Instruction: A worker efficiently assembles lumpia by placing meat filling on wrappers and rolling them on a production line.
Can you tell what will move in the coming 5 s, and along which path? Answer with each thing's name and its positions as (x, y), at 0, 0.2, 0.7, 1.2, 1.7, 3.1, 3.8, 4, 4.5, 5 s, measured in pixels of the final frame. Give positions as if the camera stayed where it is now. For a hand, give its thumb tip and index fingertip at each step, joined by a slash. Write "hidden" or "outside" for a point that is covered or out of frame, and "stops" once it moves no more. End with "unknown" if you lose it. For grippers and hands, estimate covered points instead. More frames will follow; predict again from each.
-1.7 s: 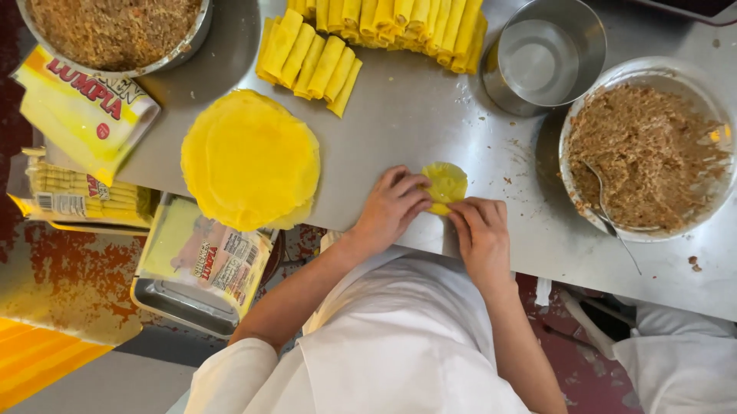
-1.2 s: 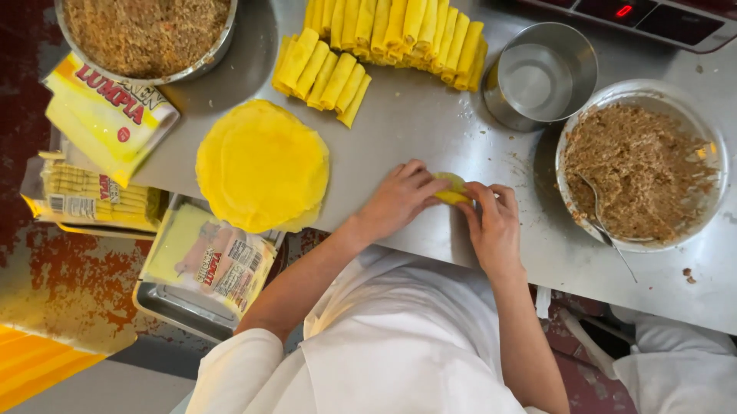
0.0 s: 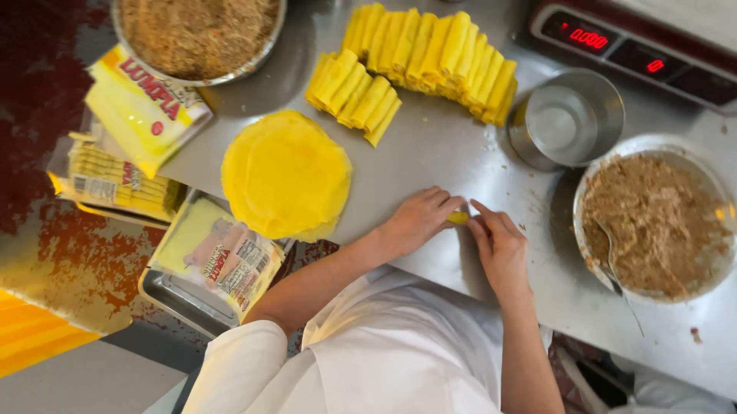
yellow lumpia wrapper: (457, 217) (390, 139) (357, 102) stops
yellow lumpia wrapper: hidden (282, 174) (282, 174) (301, 165) (467, 218) (448, 230) (453, 232) stops
metal fork: (614, 278) (614, 278) (614, 278) (614, 278) (614, 278) (614, 278) (622, 285) (628, 287) (533, 279) (476, 275)
left hand: (457, 223)/(465, 201) (396, 153)/(395, 140) (349, 180)/(328, 151) (293, 160)/(300, 162) (445, 204)/(459, 197) (432, 254)/(429, 205) (430, 257)/(433, 211) (430, 256)/(433, 211) (415, 245)/(421, 206) (413, 252)/(428, 213)
right hand: (472, 222)/(472, 206) (469, 225)/(468, 212) (465, 224)/(466, 210) (464, 228)/(467, 212) (506, 227)/(517, 222) (450, 219)/(474, 181) (649, 329)/(628, 296) (658, 331)/(638, 298) (549, 304)/(546, 288) (501, 287)/(491, 283)

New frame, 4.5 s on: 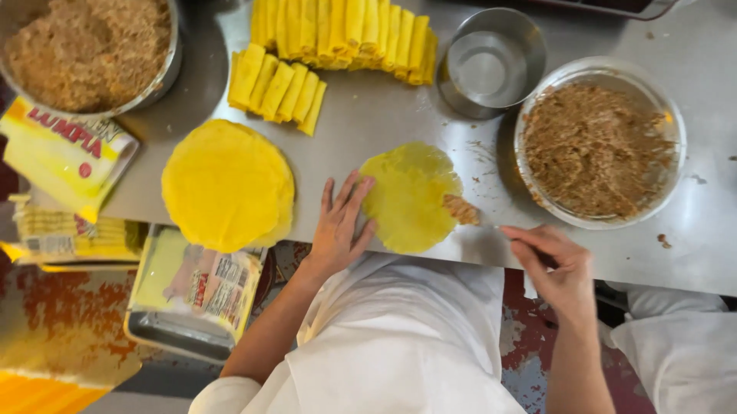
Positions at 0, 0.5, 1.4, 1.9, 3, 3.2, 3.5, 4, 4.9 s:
yellow lumpia wrapper: (410, 197) (410, 197) (410, 197) (408, 179) (403, 207) (400, 210) (412, 207) (410, 202) (414, 196)
metal fork: (488, 223) (436, 234) (555, 194) (564, 202) stops
left hand: (374, 219)/(368, 179) (376, 227)/(377, 184) (401, 241)/(398, 241) (410, 219)/(410, 202) (376, 233)/(388, 229) (360, 235)/(366, 227) (399, 233)/(409, 229) (404, 235)/(415, 223) (407, 212)/(401, 204)
right hand: (513, 243)/(506, 229) (466, 239)/(455, 238) (512, 215)/(516, 201) (418, 219)/(415, 212) (445, 232)/(438, 234) (444, 236)/(434, 237) (447, 234)/(432, 230) (422, 229)/(420, 224) (421, 217)/(422, 208)

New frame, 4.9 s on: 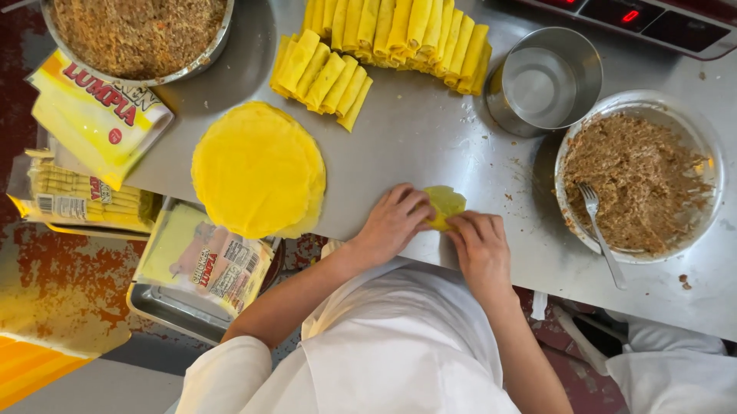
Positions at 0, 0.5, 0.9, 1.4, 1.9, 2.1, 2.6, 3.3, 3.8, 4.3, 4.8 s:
yellow lumpia wrapper: (443, 208) (444, 205) (447, 188) (443, 206) (314, 73) (310, 74) stops
yellow lumpia wrapper: hidden hidden hidden hidden (254, 178) (254, 178) (253, 175) (406, 158) (450, 204) (452, 218) (452, 217)
left hand: (433, 223)/(428, 214) (435, 212)/(451, 183) (442, 191)/(446, 169) (439, 218)/(439, 201) (319, 79)/(309, 75) (301, 89)/(287, 80) (283, 190)/(287, 187) (407, 134)/(420, 117) (464, 283)/(477, 242) (427, 244)/(414, 187) (424, 249)/(419, 192)
right hand: (448, 231)/(450, 221) (456, 215)/(460, 195) (456, 196)/(461, 175) (451, 198)/(449, 197) (458, 202)/(452, 196) (458, 202)/(453, 196) (459, 206)/(453, 197) (503, 175)/(502, 160) (501, 97)/(513, 119) (429, 198)/(453, 155) (573, 263)/(593, 238)

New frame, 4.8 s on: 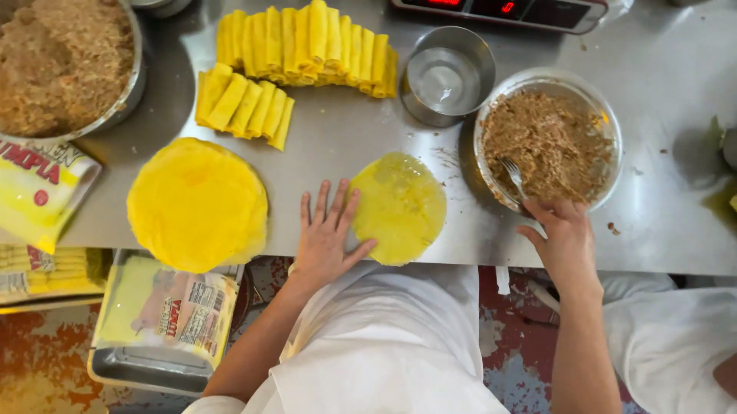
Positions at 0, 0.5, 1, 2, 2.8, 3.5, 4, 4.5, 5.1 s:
yellow lumpia wrapper: (397, 208) (397, 208) (397, 208) (397, 208) (397, 208) (393, 189) (391, 185) (407, 187) (402, 183)
metal fork: (521, 191) (539, 207) (503, 209) (505, 227) (525, 205) (536, 212) stops
left hand: (376, 243)/(358, 190) (375, 242)/(362, 193) (375, 242)/(355, 191) (370, 244)/(356, 198) (391, 252)/(385, 254) (385, 211)/(383, 211) (359, 220)/(359, 202) (393, 225)/(405, 216) (396, 218)/(402, 201)
right hand: (517, 229)/(528, 202) (569, 235)/(548, 212) (528, 229)/(516, 211) (529, 244)/(518, 229) (490, 230)/(492, 219) (411, 213)/(411, 209) (391, 218)/(384, 208) (420, 225)/(416, 220) (415, 214)/(412, 209)

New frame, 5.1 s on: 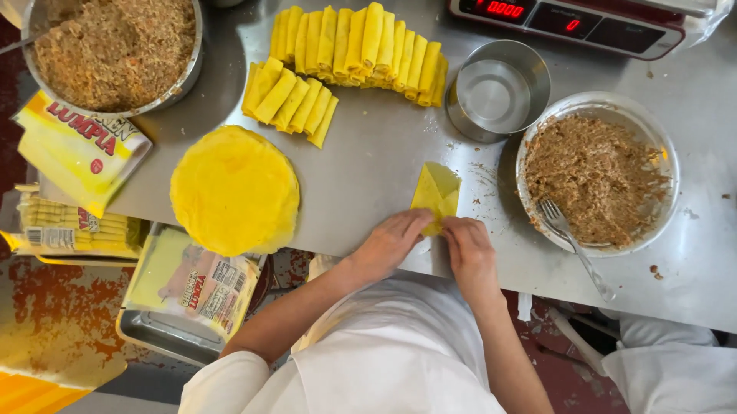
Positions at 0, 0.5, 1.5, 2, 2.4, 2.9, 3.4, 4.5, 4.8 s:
yellow lumpia wrapper: (436, 198) (440, 193) (443, 189) (448, 175) (425, 201) (396, 181) (340, 122) stops
yellow lumpia wrapper: hidden hidden hidden hidden hidden (234, 189) (234, 189) (383, 203) (410, 181)
left hand: (426, 232)/(434, 216) (422, 213)/(433, 196) (441, 179)/(438, 177) (438, 179)/(441, 167) (415, 209)/(418, 190) (393, 191)/(391, 182) (297, 187)/(273, 160) (372, 203)/(361, 176) (379, 225)/(401, 212)
right hand: (445, 231)/(443, 226) (445, 220)/(443, 217) (446, 204)/(451, 193) (454, 183)/(457, 170) (441, 212)/(442, 199) (420, 181)/(420, 161) (346, 169)/(342, 136) (400, 200)/(405, 187) (439, 227)/(427, 212)

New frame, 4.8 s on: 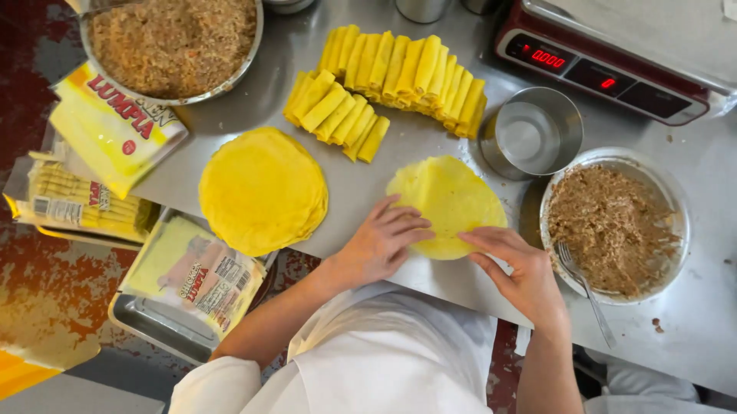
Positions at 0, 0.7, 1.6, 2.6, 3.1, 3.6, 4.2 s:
yellow lumpia wrapper: (447, 207) (428, 218) (448, 220) (452, 230) stops
metal fork: (585, 292) (585, 292) (585, 292) (607, 278) (528, 277) (472, 278) (581, 265)
left hand: (405, 244)/(431, 235) (425, 261)/(420, 223) (448, 282)/(455, 273) (432, 264)/(435, 216) (411, 264)/(418, 211) (407, 265)/(421, 215) (436, 264)/(434, 261)
right hand: (471, 255)/(462, 240) (451, 210)/(459, 176) (475, 220)/(479, 198) (628, 308)/(616, 289) (541, 300)/(536, 285) (495, 291)/(484, 287) (574, 281)/(574, 267)

